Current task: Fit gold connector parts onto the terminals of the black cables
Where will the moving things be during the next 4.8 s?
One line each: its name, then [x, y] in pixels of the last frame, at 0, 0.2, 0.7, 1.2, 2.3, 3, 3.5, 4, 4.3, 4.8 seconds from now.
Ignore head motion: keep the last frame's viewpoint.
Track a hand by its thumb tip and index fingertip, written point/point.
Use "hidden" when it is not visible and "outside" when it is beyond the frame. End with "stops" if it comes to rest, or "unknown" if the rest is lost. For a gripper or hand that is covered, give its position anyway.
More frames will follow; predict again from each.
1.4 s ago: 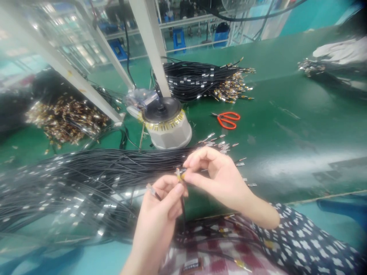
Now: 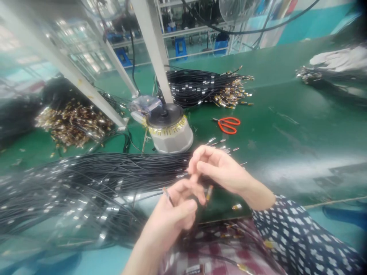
black cable with metal plug: [204, 209] [213, 208] [217, 208] [227, 203] hidden hidden hidden hidden hidden hidden
black cable with metal plug: [170, 202] [182, 198] [186, 196] [198, 208] [193, 207] [192, 208] [190, 203] [191, 206] [191, 208] [189, 204]
small gold tape piece: [208, 197] [220, 198] [224, 198] [235, 194] hidden hidden hidden hidden hidden hidden
small gold tape piece: hidden hidden hidden hidden hidden [181, 121] [191, 175] [189, 183] stops
left hand: [202, 198]/[200, 197] [208, 196]/[206, 194] [206, 195]/[206, 198] [201, 191]/[207, 195] [192, 187]/[194, 189] [190, 187]/[192, 188] [192, 188]/[188, 180] [193, 191]/[189, 181] [193, 191]/[189, 182] [189, 186]/[187, 186]
right hand: [194, 168]/[194, 167] [182, 176]/[180, 175] [184, 176]/[188, 179] [196, 164]/[196, 174] [182, 114]/[183, 121] [182, 120]/[183, 117] [191, 184]/[196, 190] [189, 185]/[193, 189] [188, 185]/[193, 189] [189, 183]/[196, 191]

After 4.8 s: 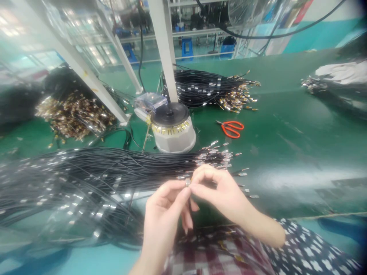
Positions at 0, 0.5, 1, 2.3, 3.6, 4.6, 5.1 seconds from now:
small gold tape piece: hidden hidden hidden [235, 155] [234, 168] [230, 165] [239, 164]
left hand: [191, 189]/[188, 188] [194, 192]/[185, 201] [193, 192]/[185, 199] [208, 212]/[215, 210] [170, 189]/[174, 187] [191, 192]/[195, 183] [169, 191]/[177, 189]
right hand: [191, 186]/[198, 195] [192, 180]/[190, 191] [189, 186]/[192, 192] [240, 162]/[238, 161] [237, 167]/[235, 170] [231, 165]/[231, 168] [240, 162]/[239, 163]

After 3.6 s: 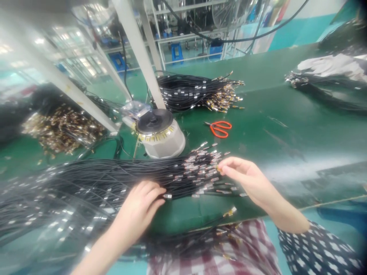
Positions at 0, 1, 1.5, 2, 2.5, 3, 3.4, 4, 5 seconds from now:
bunch of black cables: hidden [175, 188] [168, 191] [158, 190] [147, 189] [135, 188] [146, 188] [149, 191] [136, 201]
small gold tape piece: [219, 169] [216, 166] [224, 164] [213, 163] hidden hidden hidden hidden [165, 175]
left hand: [162, 195]/[166, 192] [183, 196]/[186, 186] [159, 198]/[167, 194] unknown
right hand: [221, 168]/[221, 171] [216, 166]/[217, 169] [224, 162]/[224, 164] [215, 161]/[214, 164] [188, 199]/[187, 192] [184, 203]/[183, 207] [157, 170]/[162, 178] [160, 193]/[160, 198] [164, 177]/[171, 172]

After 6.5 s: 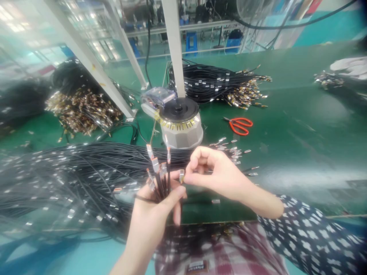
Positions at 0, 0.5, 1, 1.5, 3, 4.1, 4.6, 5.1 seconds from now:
bunch of black cables: [162, 188] [162, 188] [157, 183] [156, 180] [160, 183] stops
left hand: [184, 185]/[180, 174] [184, 185]/[180, 173] [177, 176]/[178, 175] [177, 174]/[177, 173] [182, 188]/[181, 192] [181, 179]/[178, 181] [178, 177]/[178, 184] [178, 176]/[179, 181]
right hand: [182, 179]/[195, 171] [183, 178]/[194, 172] [184, 177]/[193, 173] [180, 176]/[181, 178] [171, 183]/[177, 183] [183, 195]/[185, 208] [198, 122]/[199, 127] [195, 117]/[197, 121]

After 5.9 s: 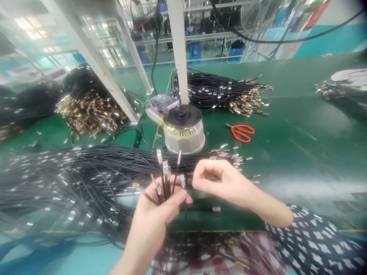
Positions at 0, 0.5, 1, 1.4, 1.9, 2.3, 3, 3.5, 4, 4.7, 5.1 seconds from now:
small gold tape piece: [190, 181] [189, 189] [189, 189] [188, 192] [183, 185] [182, 183] [182, 183] [185, 182] hidden hidden hidden
small gold tape piece: hidden hidden hidden hidden hidden hidden hidden hidden [188, 172] [199, 175] [194, 185]
left hand: [188, 190]/[182, 182] [191, 193]/[186, 183] [191, 194]/[186, 183] [185, 185]/[186, 183] [187, 190]/[181, 191] [186, 185]/[185, 191] [187, 186]/[187, 191] [189, 185]/[193, 190] [190, 188]/[184, 180] [191, 190]/[186, 187] [192, 193]/[186, 181]
right hand: [192, 185]/[198, 189] [191, 192]/[199, 195] [192, 190]/[198, 194] [193, 189]/[198, 194] [189, 186]/[191, 193] [187, 181]/[189, 189] [181, 181]/[186, 187] [189, 176]/[192, 177] [189, 190]/[185, 193] [198, 174]/[208, 169] [193, 188]/[200, 175]

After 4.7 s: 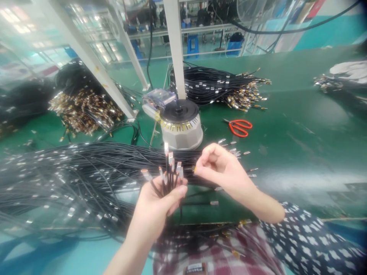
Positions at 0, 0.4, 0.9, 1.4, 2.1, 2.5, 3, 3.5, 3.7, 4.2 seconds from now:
bunch of black cables: [170, 186] [170, 187] [169, 189] [169, 190] [164, 181] [165, 181] [164, 179] [165, 179] [166, 181] [165, 185]
small gold tape piece: [196, 170] [191, 179] [188, 181] [187, 182] [184, 179] [184, 177] [179, 179] [178, 175] [180, 176] [181, 177]
left hand: [188, 184]/[184, 181] [189, 187]/[184, 176] [189, 191]/[185, 178] [188, 191]/[183, 180] [182, 177]/[181, 179] [182, 177]/[182, 179] [186, 182]/[179, 183] [185, 178]/[182, 179] [188, 181]/[180, 180] [186, 186]/[184, 193]
right hand: [195, 168]/[205, 163] [190, 182]/[197, 170] [191, 183]/[196, 172] [191, 181]/[195, 172] [194, 168]/[194, 168] [189, 176]/[191, 183] [184, 178]/[185, 183] [183, 172]/[184, 179] [184, 172]/[185, 178] [183, 177]/[188, 180]

